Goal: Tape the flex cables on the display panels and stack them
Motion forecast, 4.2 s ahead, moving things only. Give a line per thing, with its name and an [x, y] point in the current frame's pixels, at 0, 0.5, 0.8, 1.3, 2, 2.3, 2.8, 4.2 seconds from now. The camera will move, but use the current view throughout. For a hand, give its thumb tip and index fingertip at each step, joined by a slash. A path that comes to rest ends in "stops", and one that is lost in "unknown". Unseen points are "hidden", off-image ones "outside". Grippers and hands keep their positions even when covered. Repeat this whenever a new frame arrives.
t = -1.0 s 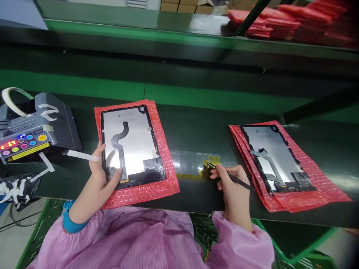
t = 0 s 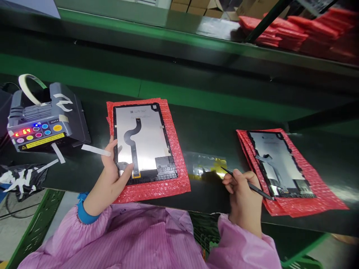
black tweezers: [247, 184] [191, 188] [172, 189] [168, 188] [169, 187] [169, 186] [170, 186] [137, 130]
white tape strip: [96, 150] [89, 178] [89, 207] [80, 215] [80, 210] [80, 210] [84, 210] [129, 137]
small yellow tape piece: [219, 165] [156, 174] [135, 176] stops
left hand: [130, 164]/[117, 139] [116, 179]/[114, 163] [118, 185]/[112, 176] [119, 185]/[123, 180] [120, 184]/[123, 187] [120, 184]/[124, 184] [124, 187]/[124, 189] [108, 185]/[126, 185]
right hand: [231, 169]/[240, 181] [171, 178]/[184, 190] [149, 178]/[159, 189] [147, 177]/[158, 188] [149, 177]/[159, 187] [147, 176]/[157, 187] [147, 176]/[156, 187] [114, 142]/[140, 133]

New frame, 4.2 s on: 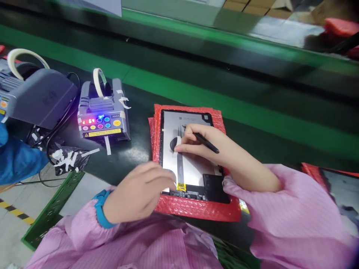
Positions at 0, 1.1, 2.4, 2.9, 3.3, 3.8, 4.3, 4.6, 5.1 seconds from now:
black tweezers: [202, 139] hidden hidden hidden hidden outside outside outside outside
stack of display panels on red bubble bags: [190, 155] [190, 155] [243, 64] [247, 52] stops
display panel on red bubble bag: [341, 191] [341, 191] [341, 191] [341, 191] [341, 191] [341, 191] [341, 191] [313, 196] [258, 183]
white tape strip: [108, 145] [108, 145] [108, 145] [108, 145] [108, 145] [101, 138] [255, 173] [317, 184] [266, 160]
left hand: [157, 190]/[178, 195] [167, 159]/[152, 137] [215, 57]/[208, 59] [179, 111]/[177, 106] [143, 153]/[147, 144] [104, 136]/[106, 152] [281, 214]/[257, 186] outside/[323, 192] [338, 228]/[273, 163]
right hand: [171, 147]/[200, 142] [205, 137]/[209, 141] [260, 56]/[265, 61] unknown

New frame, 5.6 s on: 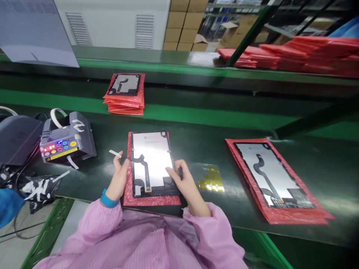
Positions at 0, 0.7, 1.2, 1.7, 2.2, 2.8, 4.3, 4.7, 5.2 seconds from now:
black tweezers: [181, 173] [229, 194] [235, 200] [170, 202] [166, 205] [165, 204] [189, 184] [187, 181] [189, 183]
white tape strip: [115, 153] [114, 162] [118, 176] [126, 182] [134, 187] hidden [166, 185] [168, 181] [171, 181]
small yellow tape piece: hidden hidden [210, 179] [146, 189] stops
left hand: [132, 159]/[121, 153] [130, 175]/[126, 161] [128, 182]/[135, 176] [134, 193]/[141, 186] [133, 191]/[141, 182] [134, 194]/[143, 186] [144, 180]/[145, 170] [141, 168]/[145, 165] [139, 168]/[146, 164]
right hand: [167, 167]/[177, 171] [214, 180]/[221, 188] [220, 183]/[230, 194] [156, 191]/[163, 201] [152, 193]/[157, 202] [152, 190]/[155, 200] [167, 178]/[182, 184] [166, 179]/[181, 180] [168, 180]/[184, 181]

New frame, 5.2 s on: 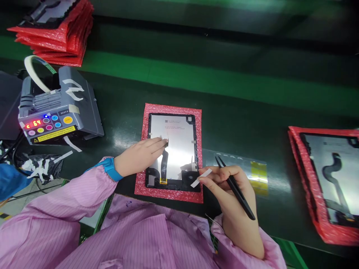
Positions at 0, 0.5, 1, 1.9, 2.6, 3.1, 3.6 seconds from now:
black tweezers: [235, 188] [235, 189] [233, 189] [178, 142] [176, 144] [176, 140] [193, 131]
white tape strip: [201, 178] [202, 178] [201, 179] [160, 148] [160, 146] [160, 143] [164, 144]
left hand: [155, 154]/[165, 150] [157, 157]/[162, 149] [158, 154]/[165, 149] [152, 151]/[165, 139] [162, 152]/[165, 131] [161, 153]/[164, 131] [159, 152]/[159, 142]
right hand: [200, 178]/[223, 182] [202, 178]/[223, 184] [200, 179]/[221, 184] [156, 152]/[172, 142] [155, 150]/[169, 144] [154, 147]/[172, 134] [176, 123]/[191, 124]

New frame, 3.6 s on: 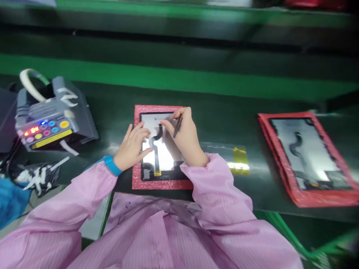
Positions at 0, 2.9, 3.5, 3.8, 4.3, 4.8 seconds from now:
black tweezers: [178, 125] [284, 194] [187, 146] [255, 164] [266, 165] [274, 167]
display panel with flex cable: [307, 153] [228, 164] [159, 144] stops
red bubble bag: hidden [161, 145] [166, 185] stops
left hand: [151, 148]/[150, 139] [161, 156]/[157, 138] [132, 151]/[130, 140] [142, 161]/[136, 143] [160, 175]/[155, 151] [117, 159]/[116, 147]
right hand: [163, 120]/[176, 120] [248, 182]/[256, 177] [173, 143]/[190, 138] [252, 149]/[235, 151] [249, 150]/[252, 157] [252, 150]/[256, 159]

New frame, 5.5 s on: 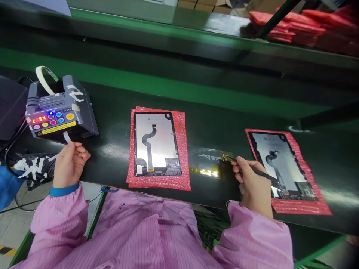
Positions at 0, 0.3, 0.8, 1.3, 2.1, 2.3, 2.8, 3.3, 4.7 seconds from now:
black tweezers: [254, 170] [265, 177] [202, 185] [175, 185] [172, 189] [172, 188] [174, 187] [201, 191] [176, 131]
white tape strip: [67, 138] [74, 144] [132, 160] [138, 163] [138, 164] [138, 164] [138, 165] [155, 179] [149, 138]
small yellow tape piece: [225, 156] [234, 156] [172, 168] [149, 169] stops
left hand: [73, 138]/[78, 146] [82, 152]/[90, 156] [135, 175]/[143, 165] [146, 179]/[151, 162] [146, 178]/[151, 160] [146, 178]/[151, 161] [145, 178]/[151, 161] [149, 190]/[162, 188] [98, 147]/[107, 148]
right hand: [234, 156]/[241, 163] [245, 159]/[254, 168] [186, 173]/[194, 181] [160, 172]/[167, 181] [158, 173]/[163, 182] [159, 173]/[165, 182] [158, 174]/[165, 181] [182, 175]/[181, 179] [164, 127]/[176, 129]

